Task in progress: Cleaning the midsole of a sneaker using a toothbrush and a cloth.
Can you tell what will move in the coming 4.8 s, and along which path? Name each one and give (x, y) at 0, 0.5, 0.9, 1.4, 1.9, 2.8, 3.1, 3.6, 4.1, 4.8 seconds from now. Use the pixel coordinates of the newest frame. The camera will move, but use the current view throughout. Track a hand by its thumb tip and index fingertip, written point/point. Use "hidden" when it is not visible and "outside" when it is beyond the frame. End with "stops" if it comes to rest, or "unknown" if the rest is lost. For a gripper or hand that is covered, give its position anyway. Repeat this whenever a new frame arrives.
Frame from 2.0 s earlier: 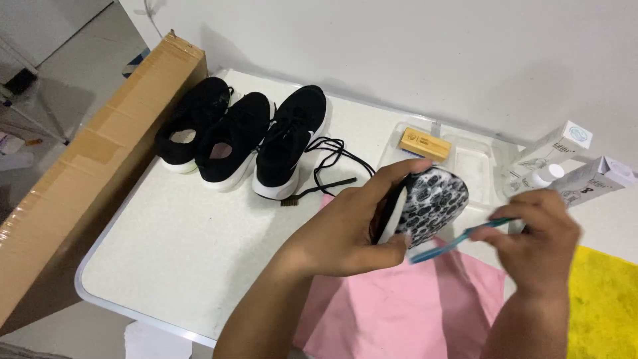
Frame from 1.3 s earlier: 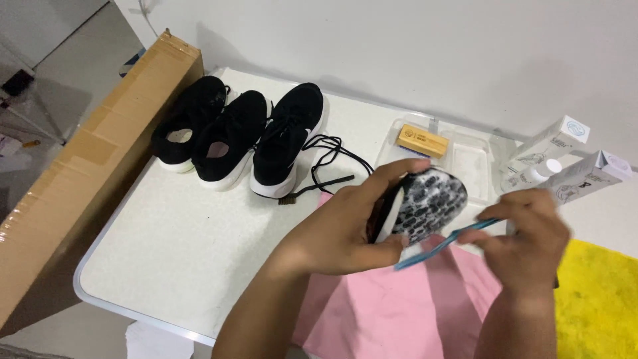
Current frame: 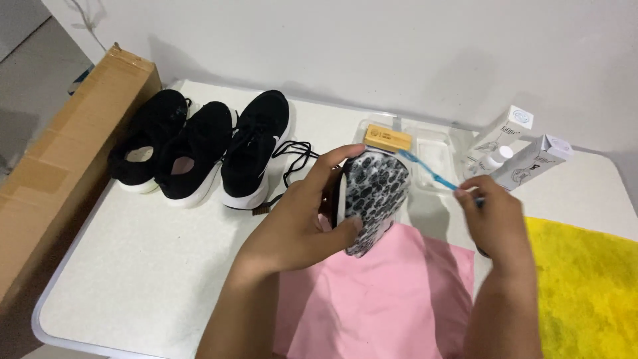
black sneaker with white midsole: (371, 199) (373, 199) (353, 198) (372, 284) (353, 299) (363, 293) (363, 293) (355, 292) stops
blue toothbrush: (439, 178) (427, 184) (404, 181) stops
pink cloth: (377, 294) (377, 294) (377, 294) (377, 294) (417, 297) (329, 220) (335, 200) (332, 203) (326, 207) (338, 220)
left hand: (354, 223)/(362, 151) (357, 222)/(363, 150) (342, 193)/(327, 139) (382, 207)/(390, 194) (393, 218)/(379, 208) (386, 226)/(383, 213) (388, 227)/(387, 213) (385, 217)/(386, 212) (381, 218)/(388, 211) (388, 237)/(394, 212)
right hand: (460, 193)/(460, 190) (422, 188)/(427, 177) (475, 218)/(484, 199) (467, 342)/(486, 329) (443, 347)/(454, 352) (411, 246)/(410, 217) (412, 253)/(403, 215) (401, 246)/(397, 210) (402, 249)/(400, 214) (400, 255)/(398, 230)

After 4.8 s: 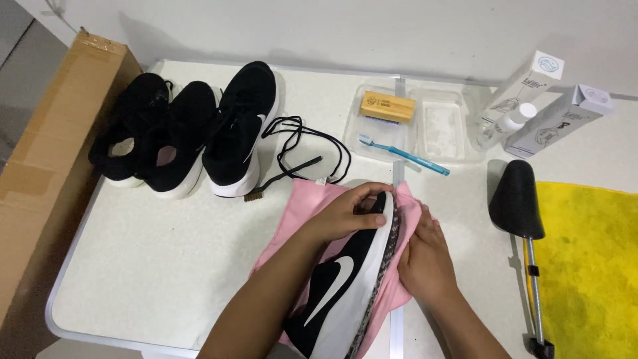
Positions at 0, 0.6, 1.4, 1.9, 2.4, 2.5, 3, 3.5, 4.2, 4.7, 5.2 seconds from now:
pink cloth: (309, 214) (391, 246) (382, 250) (385, 255) (395, 264) (396, 262) (405, 270) (414, 256) (436, 229) (438, 261) (439, 252)
left hand: (385, 219)/(393, 191) (382, 215)/(392, 189) (380, 204)/(393, 190) (381, 205)/(392, 191) (379, 202)/(392, 194) (378, 199)/(391, 192) (375, 202)/(386, 195) (390, 210)/(386, 191) (384, 247)/(408, 206) (395, 249)/(413, 218) (392, 240)/(413, 210)
right hand: (402, 236)/(400, 208) (404, 236)/(389, 239) (408, 232)/(405, 208) (407, 226)/(399, 209) (414, 221)/(406, 236) (414, 226)/(402, 220) (414, 216)/(404, 212) (432, 220)/(426, 220) (453, 238)/(444, 230) (427, 232)/(421, 223) (427, 241)/(416, 250)

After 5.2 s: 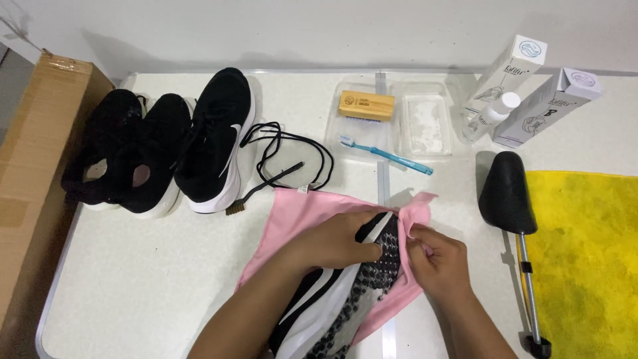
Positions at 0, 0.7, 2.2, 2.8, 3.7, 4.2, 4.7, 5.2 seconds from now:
black sneaker with white midsole: (339, 291) (343, 288) (340, 300) (349, 285) (356, 307) (357, 288) (344, 263) (354, 245)
pink cloth: (405, 279) (407, 276) (412, 273) (447, 245) (323, 215) (491, 286) (386, 238) (389, 297)
left hand: (375, 250)/(397, 214) (387, 245)/(394, 208) (380, 257)/(402, 232) (335, 276)/(388, 209) (354, 313)/(410, 242) (326, 294)/(361, 199) (347, 198)/(343, 154) (344, 191)/(347, 157)
right hand: (416, 243)/(405, 253) (418, 237)/(399, 233) (412, 237)/(408, 221) (470, 239)/(466, 237) (450, 291)/(453, 254) (623, 299)/(550, 215) (361, 290)/(350, 290) outside

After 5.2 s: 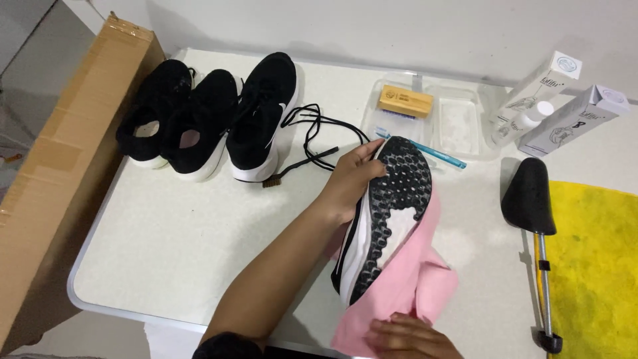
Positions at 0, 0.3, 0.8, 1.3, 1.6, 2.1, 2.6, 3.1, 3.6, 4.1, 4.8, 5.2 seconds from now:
black sneaker with white midsole: (385, 221) (381, 242) (387, 252) (388, 255) (385, 254) (393, 253) (391, 254) (384, 247) (387, 248) (382, 237) stops
pink cloth: (411, 274) (419, 267) (455, 261) (437, 224) (418, 243) (430, 283) (463, 225) (417, 247) (417, 286) (404, 273) (400, 280) (400, 281)
left hand: (383, 168)/(385, 141) (400, 177)/(392, 154) (390, 203)/(390, 199) (394, 221)/(383, 222) (390, 215)/(388, 216) (394, 214)/(394, 213) (391, 211)/(396, 206) (384, 206)/(386, 209) (385, 206)/(382, 212) (382, 200)/(376, 208) (384, 200)/(380, 210) (384, 198)/(384, 210)
right hand: outside/(372, 350) (386, 345)/(391, 290) (522, 251)/(505, 272) (433, 246)/(421, 256) (413, 294)/(403, 302) (441, 347)/(437, 335) (498, 200)/(498, 188) (403, 298)/(380, 292) outside (363, 339)/(350, 319) (377, 333)/(385, 333) (380, 312)/(392, 311)

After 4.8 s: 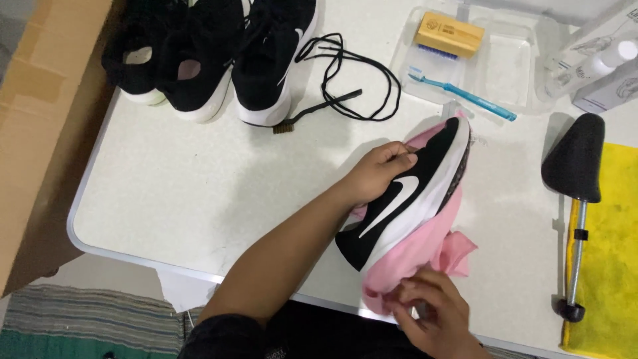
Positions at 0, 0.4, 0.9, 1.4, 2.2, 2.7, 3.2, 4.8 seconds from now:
pink cloth: (424, 244) (420, 244) (466, 228) (443, 229) (441, 228) (441, 225) (465, 250) (450, 218)
right hand: (394, 295)/(404, 296) (396, 274)/(410, 273) (436, 262)/(437, 251) (415, 267)/(415, 257) (415, 267)/(413, 266) (401, 271)/(411, 264) (412, 278)/(421, 267) (448, 219)/(452, 220)

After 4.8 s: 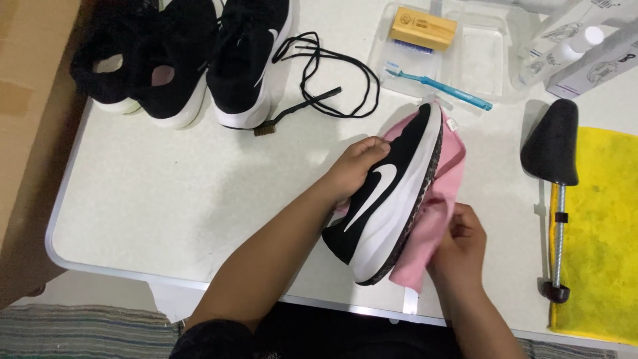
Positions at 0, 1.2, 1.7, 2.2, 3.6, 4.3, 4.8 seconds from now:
black sneaker with white midsole: (389, 196) (394, 244) (396, 234) (423, 215) (428, 218) stops
pink cloth: (434, 209) (460, 258) (489, 287) (458, 279) (419, 274) (472, 239) (419, 305)
left hand: (388, 143)/(392, 155) (313, 311)/(320, 270) (317, 219)/(330, 212) (350, 217)/(369, 214) (356, 222)/(367, 223) (361, 226)/(357, 234) (363, 228)/(356, 236)
right hand: (432, 210)/(435, 211) (496, 309)/(502, 316) (514, 264)/(497, 257) (471, 299)/(486, 283) (397, 256)/(387, 237) (403, 292)/(384, 253) (394, 297)/(382, 242)

